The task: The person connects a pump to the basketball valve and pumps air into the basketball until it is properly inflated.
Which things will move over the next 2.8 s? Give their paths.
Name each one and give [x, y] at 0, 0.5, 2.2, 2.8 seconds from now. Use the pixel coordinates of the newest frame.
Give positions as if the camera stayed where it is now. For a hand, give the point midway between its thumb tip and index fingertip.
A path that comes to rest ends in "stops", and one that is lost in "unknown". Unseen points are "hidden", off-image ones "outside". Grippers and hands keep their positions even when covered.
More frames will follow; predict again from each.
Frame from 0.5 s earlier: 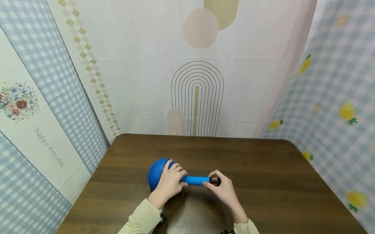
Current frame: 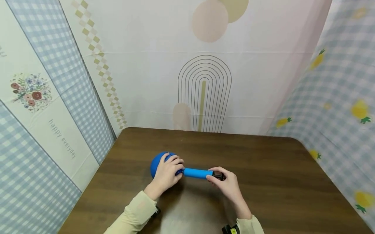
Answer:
blue hand air pump: [200, 174] [199, 176] [242, 181] [251, 193]
left hand: [185, 171] [183, 173] [174, 166] [177, 168]
right hand: [208, 174] [208, 176] [247, 181] [259, 196]

